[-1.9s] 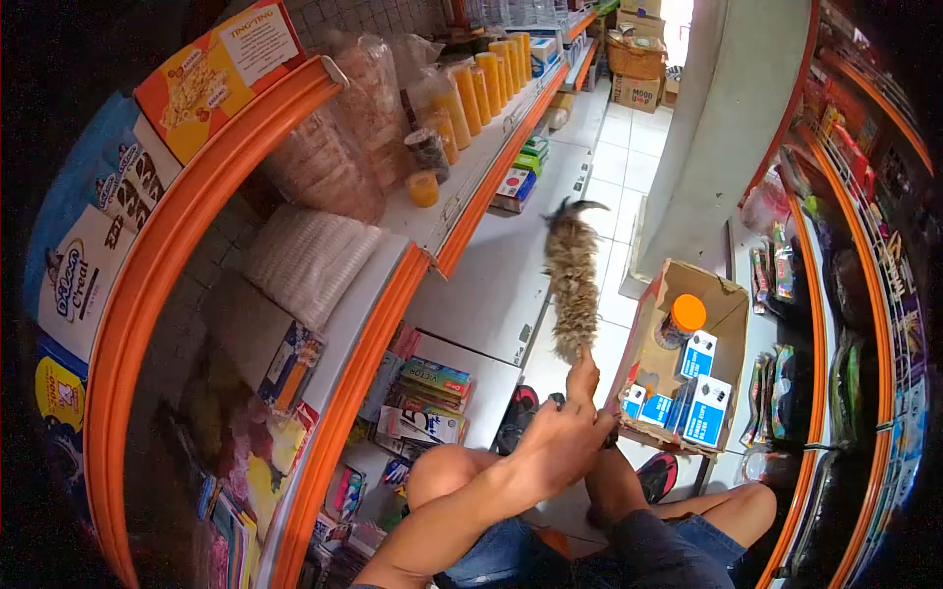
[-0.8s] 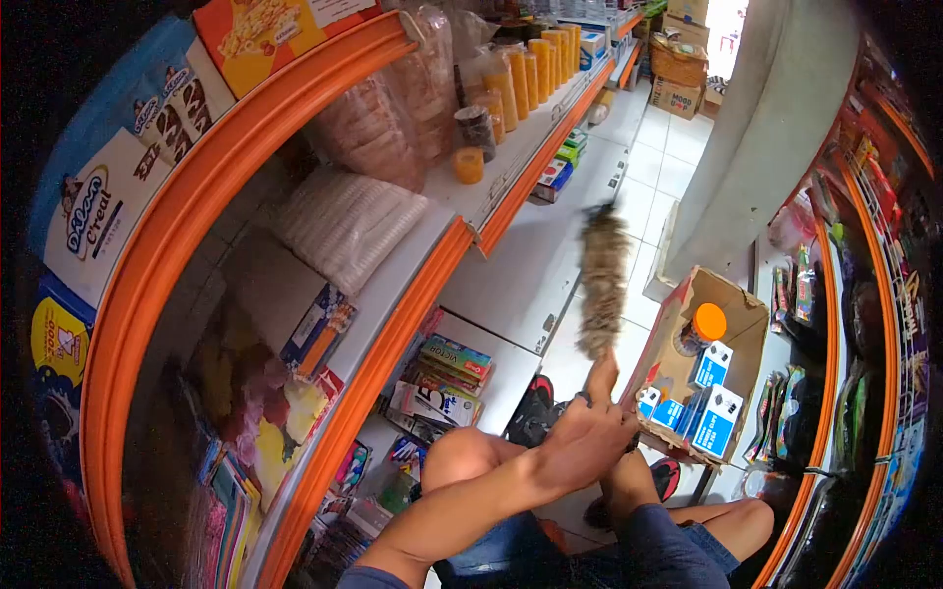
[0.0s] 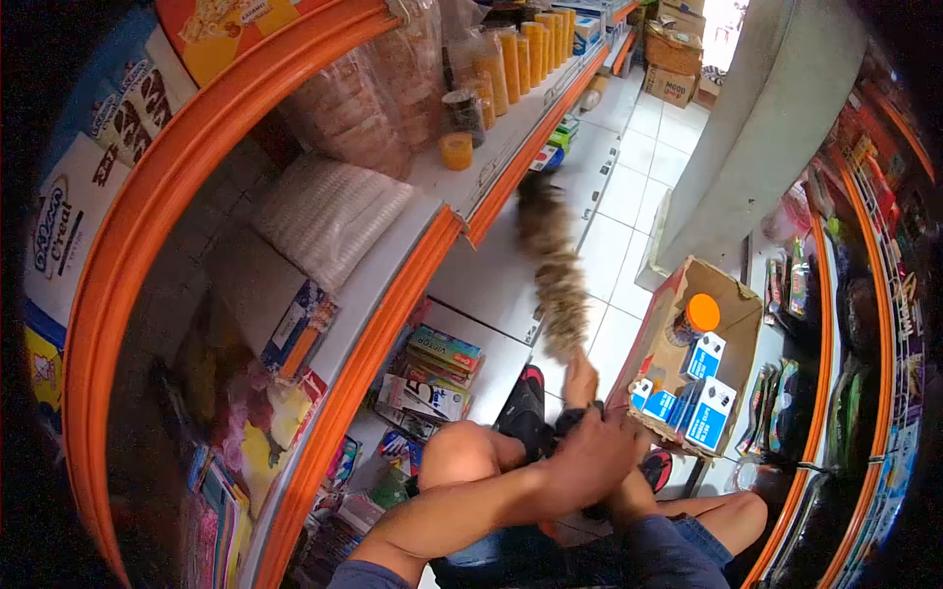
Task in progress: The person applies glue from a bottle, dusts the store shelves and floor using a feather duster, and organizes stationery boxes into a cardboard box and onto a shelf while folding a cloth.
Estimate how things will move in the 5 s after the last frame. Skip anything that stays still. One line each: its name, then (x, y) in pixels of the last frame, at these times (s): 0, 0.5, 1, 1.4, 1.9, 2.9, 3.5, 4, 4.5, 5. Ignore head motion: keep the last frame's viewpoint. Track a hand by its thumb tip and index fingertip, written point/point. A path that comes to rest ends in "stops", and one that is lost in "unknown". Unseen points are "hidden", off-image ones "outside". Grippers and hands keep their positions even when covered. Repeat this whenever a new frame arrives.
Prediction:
brown feather duster: (557, 280) (589, 283) (591, 319) (641, 323) (660, 308) (598, 272) (592, 221) (511, 196) (531, 222) (529, 200)
dark patterned cloth: (572, 424) (574, 422) (600, 429) (622, 402) (638, 382) (646, 354) (531, 337) stops
left hand: (611, 460)/(626, 438) (613, 460)/(629, 437) (636, 465)/(657, 437) (644, 446)/(659, 414) (680, 364)/(662, 357) (665, 336)/(655, 319) (531, 333)/(523, 330) (530, 336)/(523, 330) (526, 345)/(520, 341) (530, 335)/(523, 332)
right hand: (575, 359)/(576, 342) (608, 355)/(609, 341) (611, 411)/(614, 387) (609, 407)/(619, 391) (608, 409)/(607, 408) (591, 378)/(591, 360) (589, 317)/(590, 304) (511, 256)/(502, 237) (540, 328)/(536, 308) (536, 288)/(530, 269)

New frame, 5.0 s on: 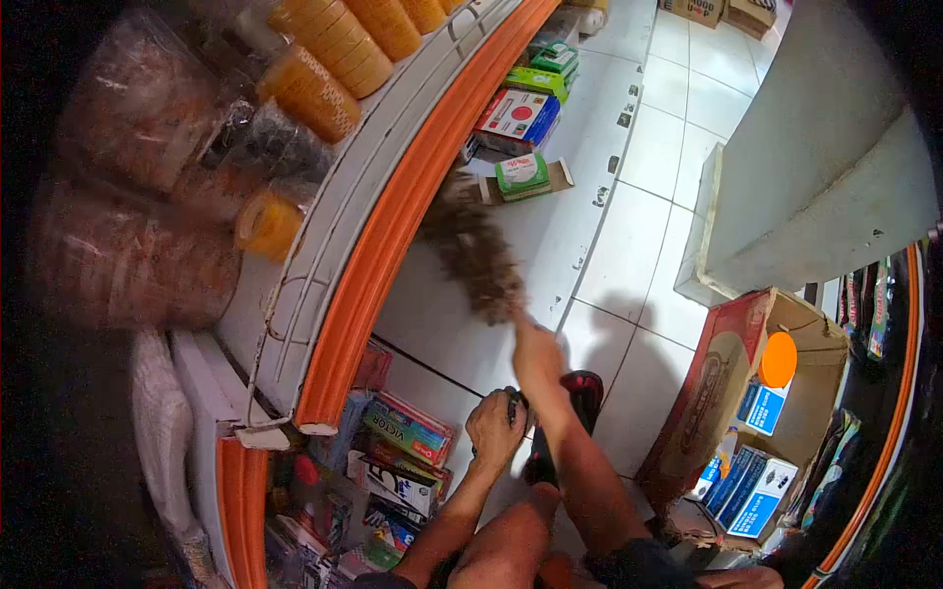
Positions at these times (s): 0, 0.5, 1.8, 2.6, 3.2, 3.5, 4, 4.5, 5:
brown feather duster: (469, 243) (491, 332) stops
dark patterned cloth: (513, 403) (581, 411) (617, 416) (663, 378) (685, 331) (679, 321) (677, 281) (678, 300) (629, 303)
small green and white box: (522, 177) (522, 177) (547, 194) (587, 310) (596, 347) (586, 357) (578, 362) (592, 347) (613, 364)
left hand: (518, 404)/(508, 400) (576, 393)/(572, 375) (542, 217)/(529, 182) (585, 299)/(587, 292) (598, 353)/(591, 316) (591, 355)/(580, 316) (581, 364)/(573, 331) (592, 341)/(585, 322) (574, 334)/(606, 325)
right hand: (524, 337)/(514, 308) (594, 435)/(590, 410) (618, 424)/(625, 403) (664, 391)/(677, 362) (687, 370)/(698, 323) (695, 347)/(686, 303) (706, 315)/(694, 268) (699, 328)/(699, 295) (656, 336)/(649, 299)

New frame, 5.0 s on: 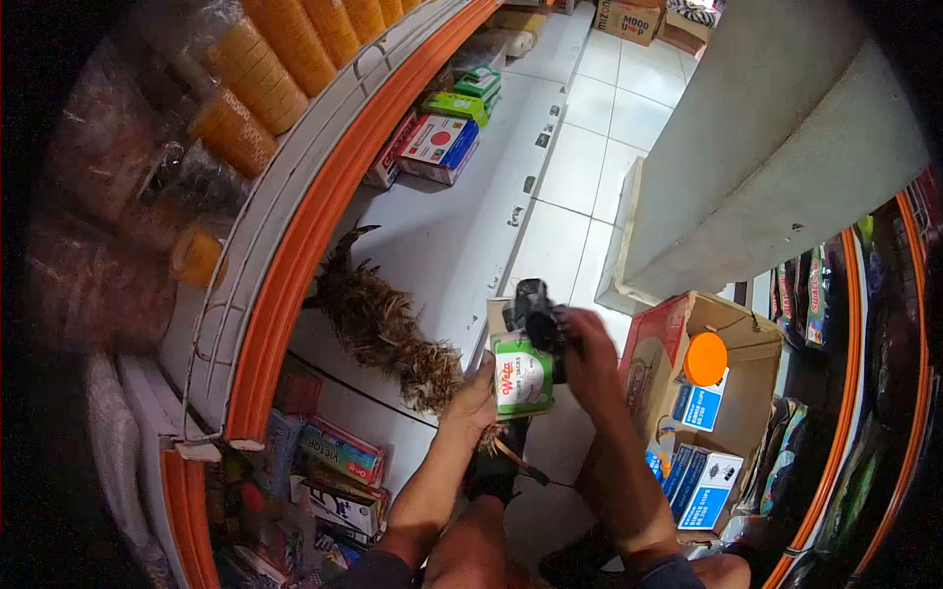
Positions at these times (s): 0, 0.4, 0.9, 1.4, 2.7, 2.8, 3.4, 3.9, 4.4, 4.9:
dark patterned cloth: (536, 317) (571, 351) (510, 374) (575, 361) (648, 369) (655, 372) (618, 368) (595, 349) (613, 383) (541, 380)
small green and white box: (522, 375) (507, 354) (505, 323) (509, 333) (423, 337) (442, 346) (546, 401) (545, 404) (516, 368) (505, 360)
left hand: (486, 350)/(519, 340) (464, 327)/(506, 323) (461, 315)/(502, 303) (470, 315)/(516, 308) (386, 327)/(436, 314) (405, 328)/(456, 317) (507, 372)/(552, 354) (506, 370)/(543, 364) (483, 344)/(530, 339) (473, 340)/(499, 329)
right hand: (567, 346)/(556, 311) (599, 370)/(581, 337) (530, 427)/(503, 398) (595, 407)/(587, 372) (672, 393)/(675, 357) (678, 397)/(681, 362) (639, 394)/(652, 348) (596, 386)/(604, 345) (628, 398)/(620, 373) (560, 409)/(539, 397)

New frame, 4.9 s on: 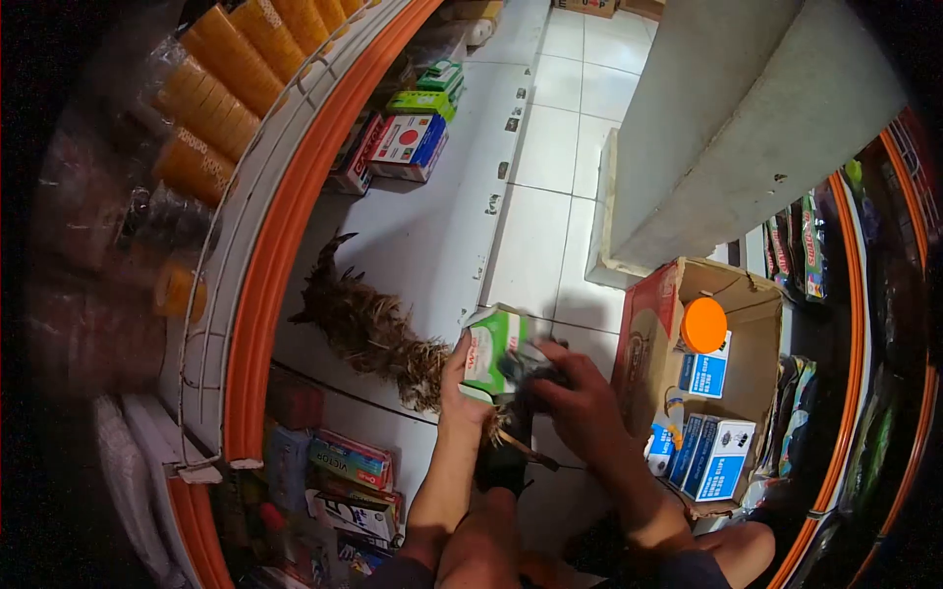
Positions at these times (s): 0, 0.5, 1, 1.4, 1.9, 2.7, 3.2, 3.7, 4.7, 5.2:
dark patterned cloth: (530, 367) (560, 358) (560, 365) (537, 361) (541, 360) (560, 334) (573, 330) (578, 337) (577, 364) (566, 367)
small green and white box: (495, 350) (506, 358) (485, 362) (474, 360) (477, 359) (514, 360) (541, 362) (537, 366) (513, 376) (506, 380)
left hand: (460, 334)/(485, 320) (470, 346)/(486, 330) (465, 361)/(438, 341) (451, 359)/(426, 344) (450, 355)/(432, 334) (472, 364)/(460, 339) (475, 373)/(468, 340) (481, 371)/(467, 334) (493, 374)/(478, 339) (490, 388)/(483, 361)
right hand: (554, 394)/(530, 384) (529, 397)/(552, 363) (529, 399)/(556, 366) (520, 384)/(538, 364) (527, 379)/(541, 362) (551, 366)/(564, 346) (563, 366)/(579, 337) (558, 378)/(581, 344) (548, 401)/(574, 364) (547, 410)/(560, 365)

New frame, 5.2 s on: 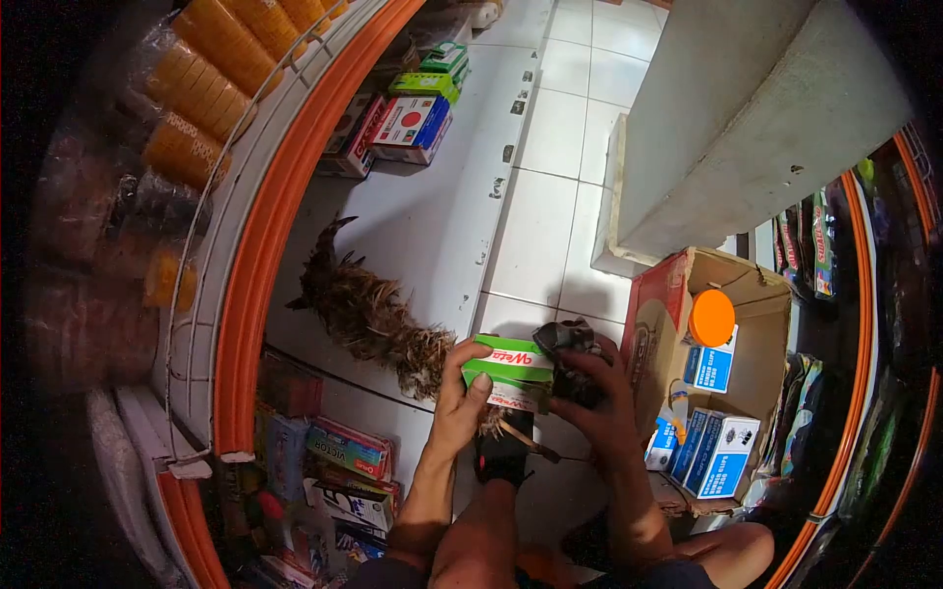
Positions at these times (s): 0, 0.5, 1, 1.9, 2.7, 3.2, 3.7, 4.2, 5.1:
brown feather duster: (389, 331) (389, 331) (389, 331) (389, 331) (389, 331) (413, 344) (514, 226) (490, 167) (415, 118)
dark patterned cloth: (570, 359) (550, 392) (603, 381) (622, 505) (602, 469) (439, 442) (423, 406) (429, 400) (353, 329)
small green and white box: (508, 371) (493, 386) (542, 419) (735, 382) (729, 366) stops
red and white box: (358, 138) (358, 138) (358, 138) (358, 138) (358, 138) hidden hidden hidden (346, 258)
left hand: (491, 379)/(484, 351) (487, 387)/(468, 356) (532, 392)/(534, 371) (761, 370)/(746, 353) (643, 432)/(630, 405) (436, 420)/(430, 401) (407, 396)/(404, 387) (412, 390)/(408, 381) (314, 322)/(306, 322)
right hand: (550, 403)/(565, 356) (544, 426)/(538, 395) (586, 417)/(581, 393) (635, 482)/(634, 450) (610, 484)/(635, 451) (494, 426)/(498, 392) (546, 350)/(556, 323) (547, 221)/(545, 205) (452, 139)/(443, 124)

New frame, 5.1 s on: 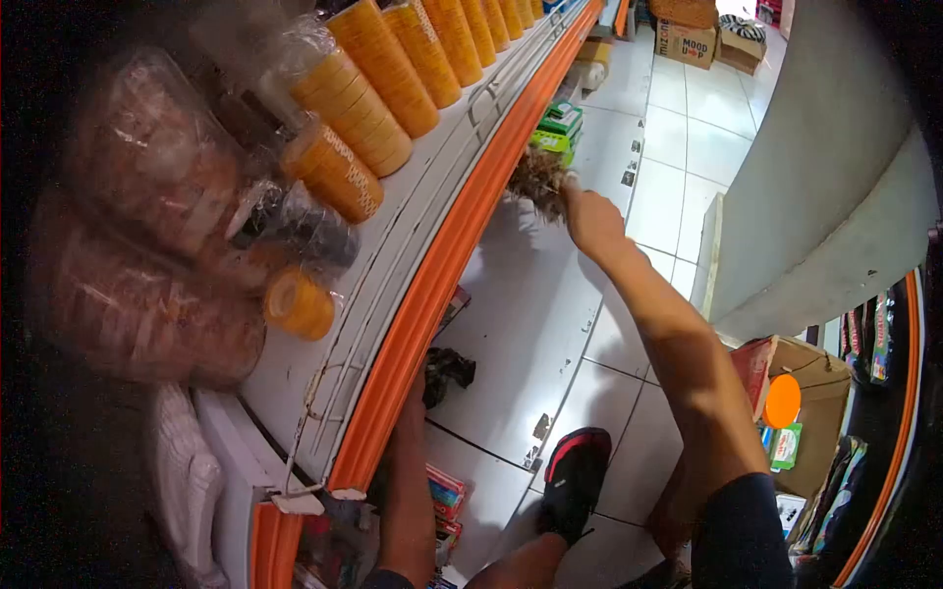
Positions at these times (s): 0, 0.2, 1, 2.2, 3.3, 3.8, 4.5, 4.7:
brown feather duster: (533, 177) (535, 192) (512, 204) (495, 240) (637, 289) (535, 443) (688, 480) (688, 480)
dark patterned cloth: (446, 373) (451, 366) (445, 366) (445, 450) (455, 480) (461, 474) (482, 510) outside
blue and white box with red circle: hidden hidden hidden (432, 392) (436, 420) (437, 418) (435, 487) hidden
red and white box: (455, 305) (457, 305) (449, 310) (463, 324) stops
left hand: (410, 359)/(398, 356) (414, 343)/(404, 337) (426, 370)/(411, 350) (423, 446)/(399, 425) (445, 471)/(420, 443) (445, 459)/(425, 435) (465, 503)/(447, 478) outside
right hand: (580, 209)/(571, 192) (598, 217)/(585, 207) (548, 212)/(538, 207) (538, 231)/(530, 231) (652, 392)/(655, 359) (586, 554)/(587, 527) (604, 550)/(626, 519) outside

